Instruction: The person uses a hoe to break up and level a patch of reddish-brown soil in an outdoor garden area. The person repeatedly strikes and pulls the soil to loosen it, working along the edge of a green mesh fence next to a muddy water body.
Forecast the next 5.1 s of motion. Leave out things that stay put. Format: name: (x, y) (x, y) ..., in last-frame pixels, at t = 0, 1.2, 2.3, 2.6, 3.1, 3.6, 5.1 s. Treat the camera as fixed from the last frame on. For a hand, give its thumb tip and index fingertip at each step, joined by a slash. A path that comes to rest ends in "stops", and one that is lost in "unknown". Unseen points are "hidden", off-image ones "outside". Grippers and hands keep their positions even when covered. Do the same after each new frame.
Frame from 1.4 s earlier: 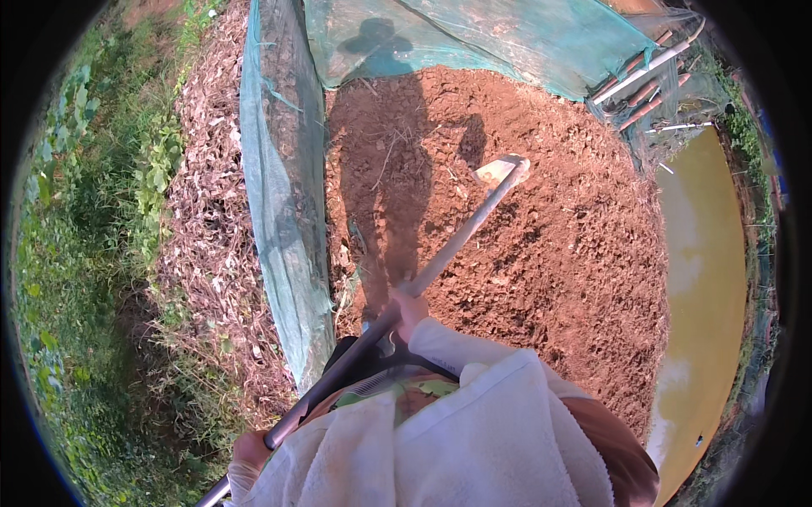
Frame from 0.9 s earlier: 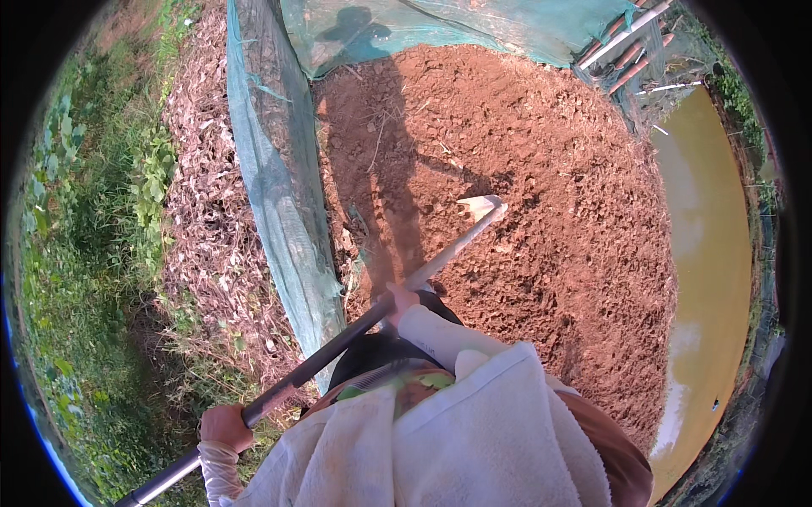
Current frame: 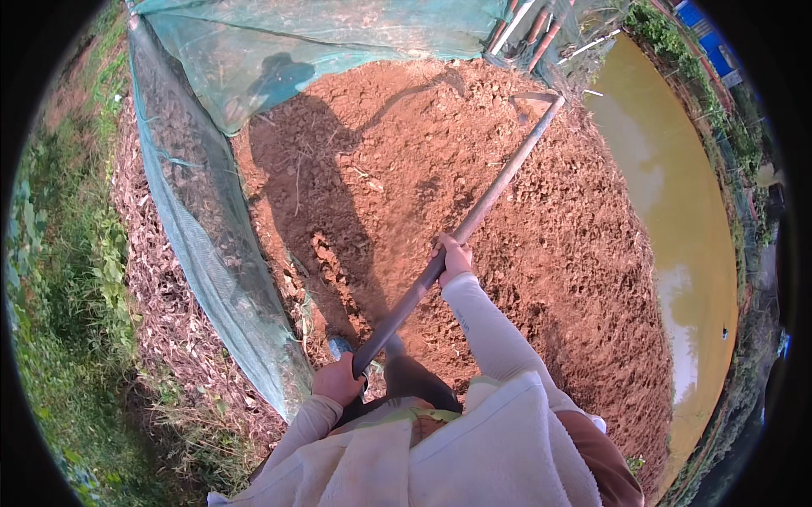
long-handled hoe: (467, 228) (453, 297) (428, 283) (403, 334) (407, 307) (372, 354) (507, 271)
left hand: (363, 379)/(352, 364) (344, 422)/(340, 415) (331, 442)/(324, 434) outside (340, 466)/(332, 461) outside (351, 385)/(343, 368)
right hand: (443, 237)/(450, 241) (424, 313)/(428, 315) (408, 292)/(412, 294) (369, 366)/(371, 366) (402, 283)/(407, 289) (346, 372)/(350, 373) (473, 275)/(475, 280)

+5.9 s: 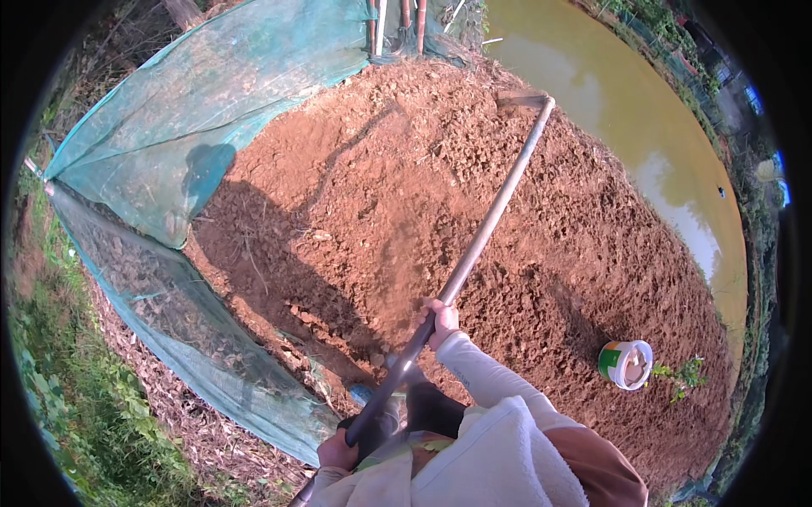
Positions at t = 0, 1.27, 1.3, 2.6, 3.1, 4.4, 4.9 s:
long-handled hoe: (462, 271) (421, 310) (420, 331) (403, 343) (414, 311) (418, 325) (456, 318)
left hand: (359, 441)/(347, 437) (367, 483)/(354, 478) (362, 496)/(348, 490) outside (386, 473)/(373, 472) (362, 490)/(346, 483) (341, 460)/(335, 456)
right hand: (426, 301)/(429, 305) (402, 339)/(407, 340) (397, 356)/(403, 357) (374, 391)/(377, 394) (400, 332)/(407, 332) (395, 342)/(401, 344) (429, 332)/(431, 335)

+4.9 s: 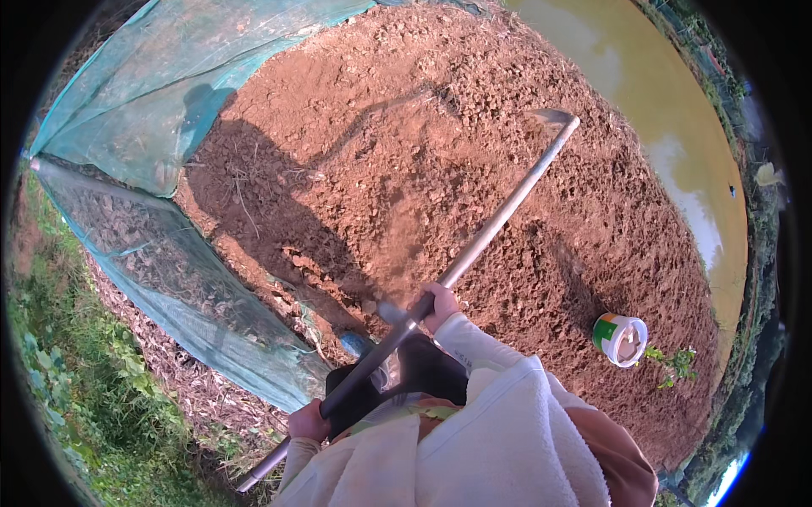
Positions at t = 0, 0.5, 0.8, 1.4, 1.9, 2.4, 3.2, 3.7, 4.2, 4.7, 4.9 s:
long-handled hoe: (454, 271) (440, 291) (424, 323) (432, 277) (443, 295) (460, 274) (450, 285) (380, 329) (377, 291) (375, 248) (363, 282)
left hand: (326, 416)/(321, 412) (340, 432)/(329, 424) (291, 457)/(288, 448) (346, 434)/(335, 424) (305, 422)/(300, 416) (348, 410)/(340, 396) (288, 462)/(281, 455) (207, 498)/(203, 497) outside (327, 478)/(324, 481) (327, 470)/(324, 476)
right hand: (425, 285)/(426, 288) (411, 306)/(415, 312) (375, 352)/(377, 352) (405, 293)/(410, 298) (402, 313)/(406, 316) (433, 284)/(437, 287) (424, 287)/(425, 295) (337, 352)/(337, 353) (354, 298)/(360, 300) (361, 257)/(367, 259) (356, 250)/(363, 252)

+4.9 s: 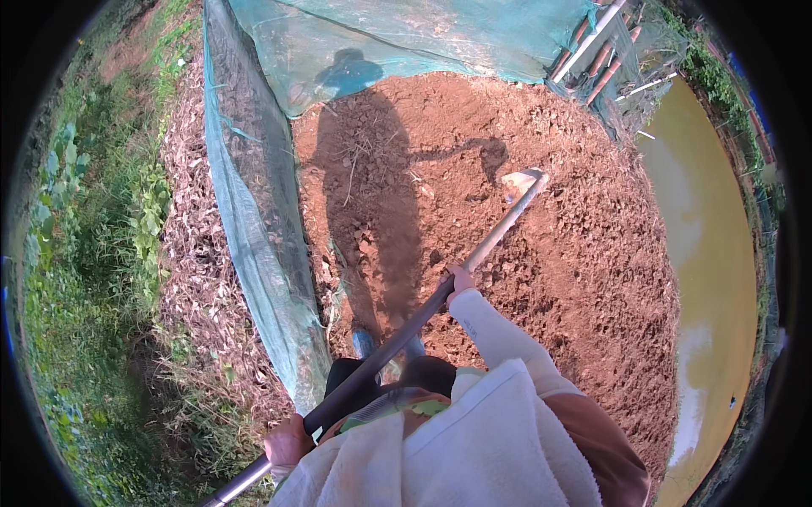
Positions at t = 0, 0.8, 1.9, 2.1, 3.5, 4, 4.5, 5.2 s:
long-handled hoe: (441, 294) (509, 280) (445, 136) (438, 120) (528, 147) (539, 141) (632, 82) (647, 67)
left hand: (298, 429)/(292, 433) (219, 350)/(197, 336) (173, 13)/(172, 20) outside/(170, 1) unknown
right hand: (442, 268)/(446, 273) (461, 267)/(461, 268) (471, 210)/(468, 217) (473, 201)/(469, 206) (548, 154)/(546, 157) (557, 153)/(556, 153) (574, 152)/(571, 151) (608, 137)/(603, 137)

